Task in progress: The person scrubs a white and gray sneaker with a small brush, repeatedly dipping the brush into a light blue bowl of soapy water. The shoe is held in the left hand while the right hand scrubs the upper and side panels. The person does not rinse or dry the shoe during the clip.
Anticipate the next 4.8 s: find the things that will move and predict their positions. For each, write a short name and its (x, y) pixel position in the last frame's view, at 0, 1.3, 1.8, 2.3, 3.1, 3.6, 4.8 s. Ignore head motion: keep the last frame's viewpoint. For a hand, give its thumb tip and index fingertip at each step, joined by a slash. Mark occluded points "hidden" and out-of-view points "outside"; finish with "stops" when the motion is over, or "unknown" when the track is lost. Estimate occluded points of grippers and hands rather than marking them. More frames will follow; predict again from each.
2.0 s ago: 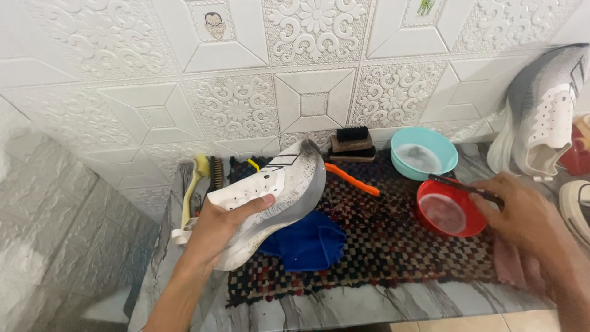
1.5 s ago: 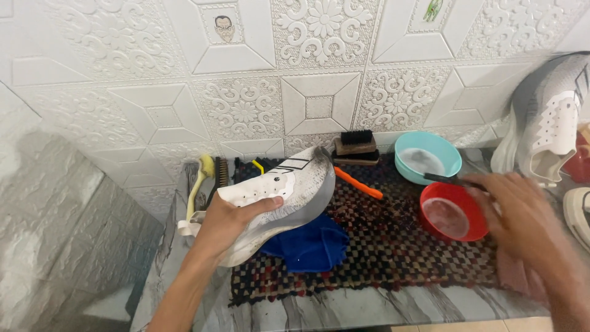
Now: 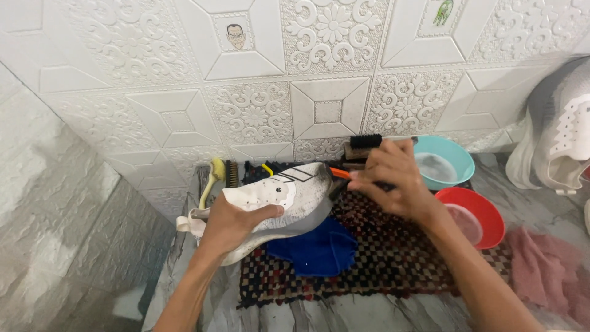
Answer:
small black scrubbing brush: (364, 172) (368, 181) (372, 157) (367, 165) (459, 167) (481, 219) (362, 186)
left hand: (284, 212)/(268, 195) (273, 211)/(257, 193) (284, 207)/(267, 188) (284, 214)/(270, 194) (277, 204)/(260, 211) (283, 206)/(275, 187) (283, 215)/(267, 200)
right hand: (346, 187)/(357, 185) (345, 183)/(351, 175) (354, 163)/(362, 157) (347, 173)/(359, 169) (461, 168)/(455, 164) (493, 230)/(480, 214) (337, 203)/(346, 200)

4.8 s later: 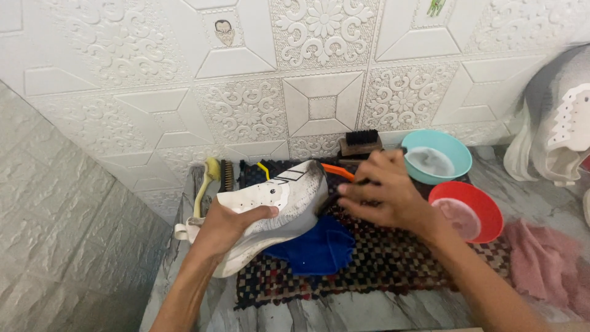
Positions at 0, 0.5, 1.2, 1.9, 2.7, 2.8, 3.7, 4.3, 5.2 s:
white and gray sneaker: (263, 213) (265, 206) (261, 194) (270, 207) (273, 220) (274, 220) (269, 223) (271, 221) (276, 204)
small black scrubbing brush: (360, 182) (359, 180) (384, 167) (403, 165) (378, 172) (367, 192) (363, 185) (368, 162) (460, 161)
left hand: (281, 213)/(265, 197) (282, 201)/(270, 183) (283, 210)/(268, 230) (288, 211)/(272, 211) (288, 217)/(279, 202) (292, 215)/(284, 199) (280, 222)/(272, 208) (282, 219)/(274, 203) (289, 211)/(282, 192)
right hand: (335, 200)/(344, 196) (339, 197)/(345, 193) (377, 169)/(385, 162) (393, 167)/(397, 158) (356, 187)/(361, 181) (340, 209)/(348, 204) (339, 199)/(352, 194) (346, 174)/(352, 166) (466, 165)/(459, 157)

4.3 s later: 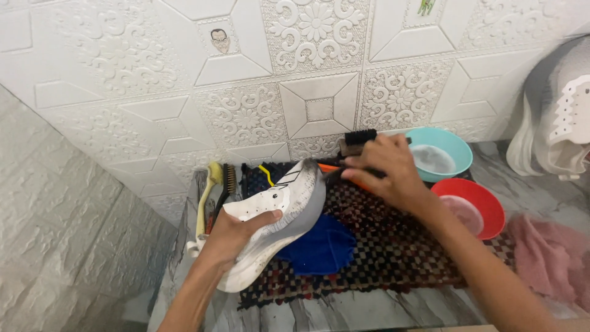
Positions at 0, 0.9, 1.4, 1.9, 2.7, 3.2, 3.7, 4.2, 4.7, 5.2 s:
white and gray sneaker: (270, 221) (274, 205) (270, 199) (280, 210) (272, 218) (269, 221) (266, 227) (268, 225) (269, 224) (272, 195)
small black scrubbing brush: (363, 161) (459, 158) (483, 209) (404, 180) (363, 157) (359, 165) (344, 196) (358, 160) (355, 168) (441, 136)
left hand: (281, 219)/(273, 204) (286, 210)/(280, 193) (276, 200)/(264, 177) (288, 207)/(283, 202) (282, 216)/(277, 208) (280, 219)/(233, 240) (276, 226)/(278, 207) (273, 225)/(274, 212) (273, 222)/(275, 209) (268, 193)/(272, 183)
right hand: (342, 173)/(348, 165) (465, 161)/(458, 153) (494, 216)/(493, 201) (407, 188)/(403, 179) (337, 171)/(345, 168) (337, 182)/(345, 177) (325, 212)/(331, 206) (342, 171)/(347, 162) (338, 179)/(347, 171) (447, 142)/(444, 133)

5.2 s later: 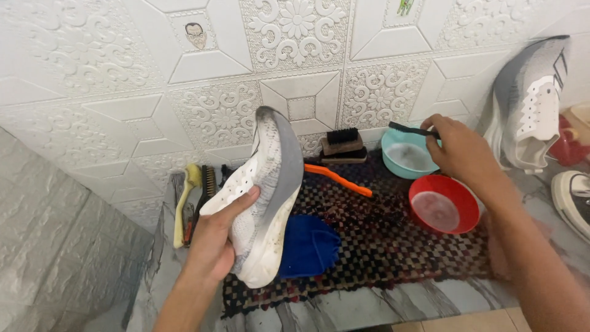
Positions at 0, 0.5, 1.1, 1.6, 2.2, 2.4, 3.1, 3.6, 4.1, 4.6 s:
white and gray sneaker: (261, 196) (289, 195) (288, 195) (296, 199) (297, 198) (295, 196) (297, 196) (294, 195) (296, 196) (299, 199)
small black scrubbing brush: (424, 133) (444, 155) (473, 194) (376, 168) (363, 180) (416, 122) (437, 147) (474, 206) (407, 169) (358, 173)
left hand: (258, 193)/(260, 183) (285, 189)/(287, 182) (281, 187)/(290, 180) (293, 194)/(296, 189) (296, 187)/(298, 194) (292, 190)/(266, 224) (292, 191)/(294, 184) (291, 189)/(299, 193) (291, 187)/(297, 183) (295, 189)/(277, 219)
right hand: (430, 138)/(426, 129) (449, 160)/(445, 149) (487, 205)/(484, 192) (353, 176)/(365, 180) (337, 185)/(358, 193) (410, 125)/(419, 116) (444, 153)/(440, 143) (483, 215)/(482, 201) (416, 179)/(408, 170) (333, 177)/(352, 190)

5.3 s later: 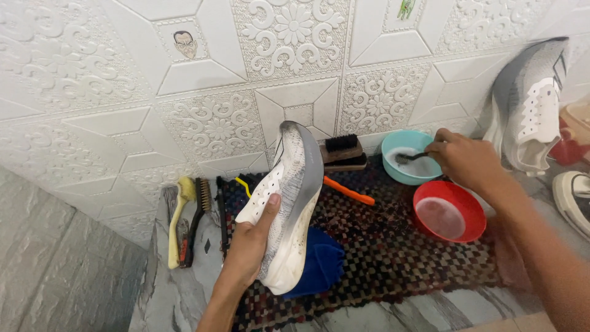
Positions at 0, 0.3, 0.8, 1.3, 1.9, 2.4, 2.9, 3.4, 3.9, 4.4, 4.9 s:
small black scrubbing brush: (426, 154) (436, 149) (471, 208) (419, 181) (347, 184) (355, 156) (338, 190) (347, 155) (424, 130) (452, 159) (476, 201)
left hand: (280, 199)/(264, 234) (273, 196)/(290, 208) (277, 198)/(281, 191) (288, 199)/(296, 200) (285, 198)/(288, 192) (286, 199)/(290, 194) (285, 198)/(289, 191) (283, 199)/(291, 203) (279, 206)/(279, 190) (281, 208)/(275, 229) (278, 208)/(251, 245)
right hand: (433, 157)/(428, 152) (444, 155)/(442, 143) (483, 223)/(496, 212) (433, 199)/(422, 183) (323, 198)/(330, 196) (329, 166)/(336, 163) (309, 197)/(323, 201) (318, 167)/(331, 165) (433, 137)/(432, 128) (460, 168)/(459, 154) (500, 225)/(490, 210)

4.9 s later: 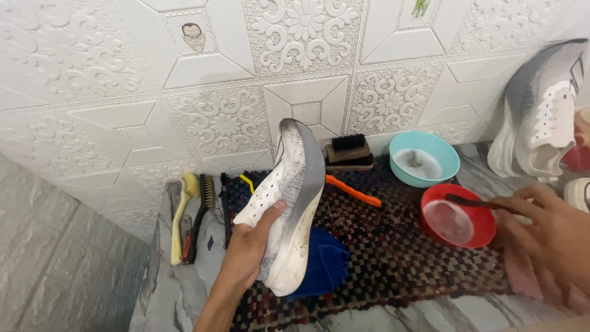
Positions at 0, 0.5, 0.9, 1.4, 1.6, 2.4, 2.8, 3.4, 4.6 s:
small black scrubbing brush: (484, 204) (396, 182) (371, 160) (363, 157) (348, 184) (353, 171) (354, 171) (360, 151) (354, 164)
right hand: (508, 229)/(498, 213) (397, 187)/(395, 178) (341, 173)/(348, 165) (335, 173)/(345, 161) (317, 198)/(333, 189) (320, 193)/(335, 177) (319, 188)/(336, 177) (328, 178)/(343, 163) (321, 190)/(340, 177)

